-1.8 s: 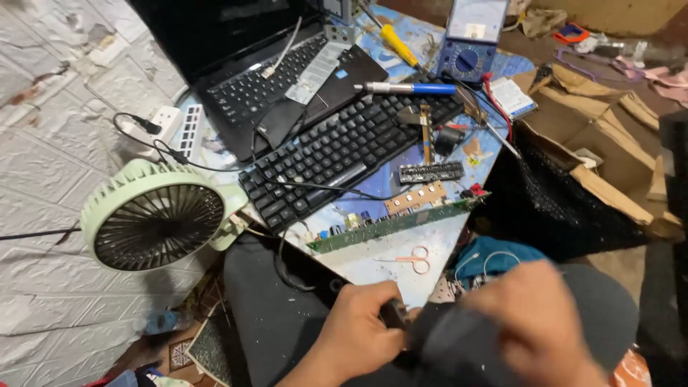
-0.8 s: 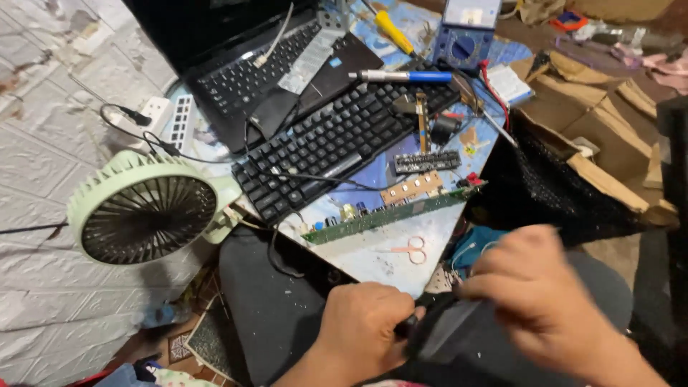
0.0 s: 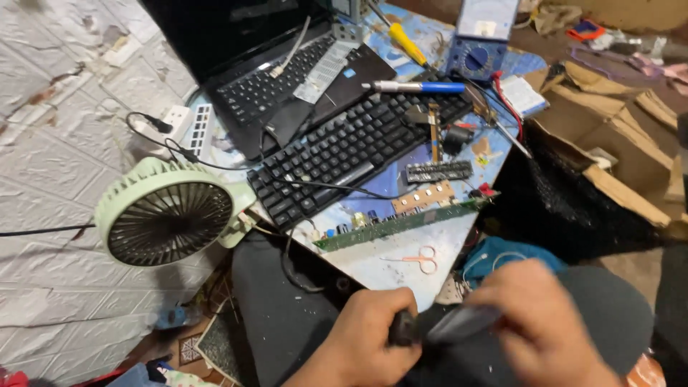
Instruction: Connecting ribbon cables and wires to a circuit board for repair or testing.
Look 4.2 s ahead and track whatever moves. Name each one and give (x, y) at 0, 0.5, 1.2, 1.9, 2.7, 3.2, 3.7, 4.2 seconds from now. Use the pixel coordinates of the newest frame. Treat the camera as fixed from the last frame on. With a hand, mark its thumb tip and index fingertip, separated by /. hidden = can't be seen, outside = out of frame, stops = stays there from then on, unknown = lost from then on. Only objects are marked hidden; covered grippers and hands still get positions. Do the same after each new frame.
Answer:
black comb brush: (464, 321) (461, 289) (471, 266) (464, 269) (390, 133) (372, 122) stops
black power plug with cord: (403, 328) (405, 305) (401, 297) (385, 304) (346, 319) (352, 316) (428, 349) (420, 338)
left hand: (421, 340)/(405, 332) (404, 337)/(415, 320) (416, 307)/(410, 298) (377, 274)/(415, 271) (334, 298)/(365, 304) (355, 322)/(354, 303) (409, 348)/(417, 345) (346, 325)/(348, 331)
right hand: (506, 327)/(467, 308) (508, 285)/(476, 275) (505, 295)/(494, 278) (482, 279)/(475, 268) (406, 133)/(404, 118) (435, 221)/(428, 207) (439, 348)/(414, 326) (426, 355)/(410, 312)

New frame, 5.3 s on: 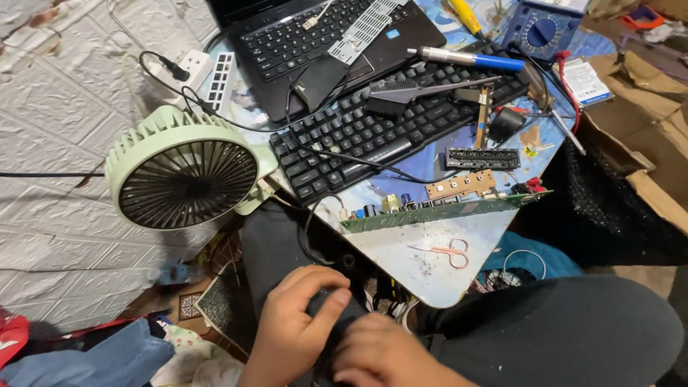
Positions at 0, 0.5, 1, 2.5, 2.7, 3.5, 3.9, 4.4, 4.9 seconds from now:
long green circuit board: (446, 210) (446, 210) (453, 223) (423, 201) (430, 201) (423, 235) (396, 226) (405, 237) (382, 218)
small rose-gold scissors: (447, 252) (447, 252) (447, 252) (447, 252) (447, 252) (447, 252) (447, 252) (453, 133) (454, 136)
brown push-button board: (460, 185) (460, 185) (460, 185) (460, 185) (460, 185) (470, 145) (465, 143) (479, 140) (472, 135)
black plastic button panel: (482, 159) (482, 159) (482, 159) (482, 159) (482, 159) (492, 126) stops
left hand: (344, 289)/(345, 287) (366, 234)/(351, 201) (348, 250)/(349, 239) (284, 248)/(272, 247) (281, 261)/(265, 254) (280, 276)/(261, 269) (241, 276)/(235, 261) (262, 286)/(249, 277) (257, 278)/(241, 277)
right hand: (334, 375)/(336, 368) (529, 237)/(535, 221) (553, 220)/(557, 204) (423, 320)/(375, 257) (423, 281)/(376, 231) (412, 217)/(377, 184) (427, 336)/(376, 300) (427, 217)/(400, 175) (468, 317)/(413, 246)

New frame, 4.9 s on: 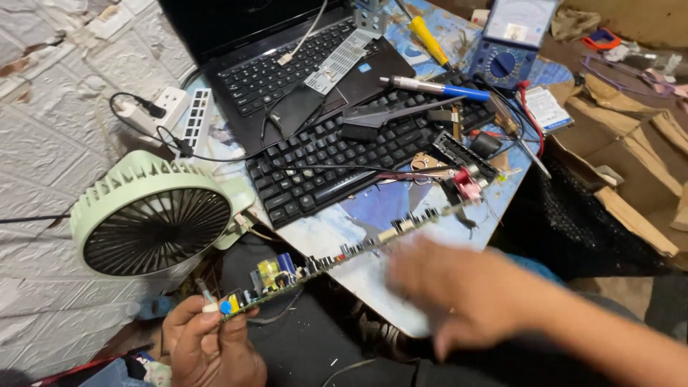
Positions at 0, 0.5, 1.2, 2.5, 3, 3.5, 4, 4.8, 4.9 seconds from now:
long green circuit board: (357, 249) (361, 257) (381, 269) (403, 261) stops
brown push-button board: (436, 168) (451, 165) (465, 166) stops
black plastic button panel: (464, 156) (472, 148) (496, 194) stops
left hand: (234, 317)/(217, 317) (241, 309)/(229, 314) (283, 300)/(284, 304) (449, 384)/(481, 369) outside (683, 315)/(687, 288) (425, 151)/(429, 158) (425, 148)/(425, 150) (428, 132)/(428, 133)
right hand: (440, 350)/(388, 277) (440, 254)/(408, 197) (556, 198)/(516, 182) outside/(607, 263) (677, 370)/outside (624, 356)/(647, 312) (521, 183)/(528, 173) (490, 190)/(495, 179) (491, 189)/(495, 179)

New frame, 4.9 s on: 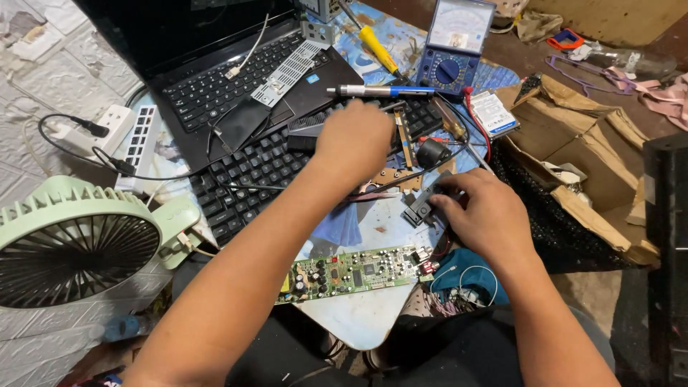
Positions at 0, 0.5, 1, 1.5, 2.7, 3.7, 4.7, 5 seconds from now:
narrow brown board with ribbon cable: (404, 139) (403, 136) (406, 116) (430, 177) (443, 203) (424, 227) (394, 259) (391, 264)
left hand: (373, 143)/(374, 143) (380, 126)/(380, 108) (396, 116)/(390, 111) (415, 155)/(411, 168) (406, 210)/(418, 185) (396, 303)/(408, 268) (370, 263)/(376, 242) (379, 267)/(382, 241)
right hand: (435, 197)/(440, 187) (444, 191)/(450, 185) (445, 190)/(450, 184) (438, 189)/(448, 165) (462, 207)/(478, 191) (466, 263)/(467, 256) (425, 280)/(414, 270) (410, 280)/(399, 276)

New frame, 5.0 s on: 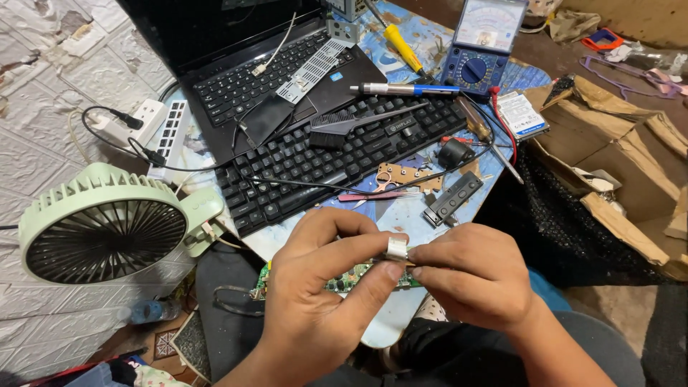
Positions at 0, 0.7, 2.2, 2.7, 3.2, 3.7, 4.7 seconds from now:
narrow brown board with ribbon cable: (409, 260) (413, 268) (416, 315) (415, 315) (415, 311) (381, 335) (343, 339)
left hand: (396, 262)/(400, 237) (405, 280)/(409, 267) (416, 305)/(410, 316) (415, 306)/(414, 313) (411, 305)/(404, 316) (390, 296)/(391, 296) (342, 305)/(361, 292)
right hand: (426, 279)/(416, 275) (416, 288)/(408, 277) (434, 294)/(422, 299) (429, 291)/(425, 301) (418, 285)/(417, 301) (451, 229)/(443, 245) (395, 201)/(398, 193)

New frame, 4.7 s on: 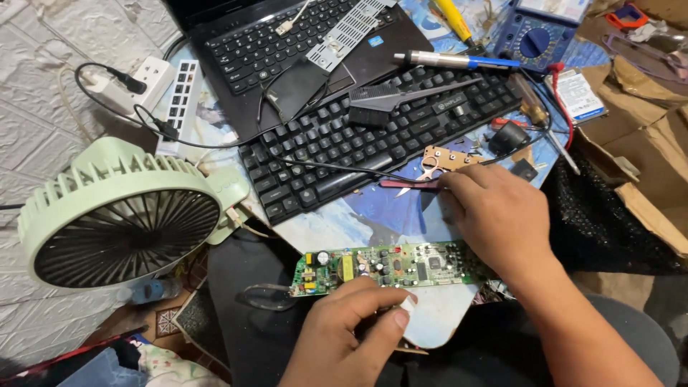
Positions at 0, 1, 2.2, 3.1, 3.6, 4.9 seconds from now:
pink tweezers: (414, 184) (527, 324) (465, 294) (467, 296) (467, 295) (464, 291)
narrow brown board with ribbon cable: (403, 344) (427, 344) (442, 340) (447, 339) (447, 340) (446, 333)
left hand: (404, 307)/(415, 291) (426, 312)/(438, 309) (438, 303)/(446, 300) (442, 304)/(450, 299) (445, 304)/(452, 299) (439, 302)/(444, 300)
right hand: (445, 188)/(448, 180) (501, 322)/(524, 321) (466, 349)/(491, 352) (470, 348)/(491, 356) (473, 357)/(493, 354) (463, 330)/(485, 352)

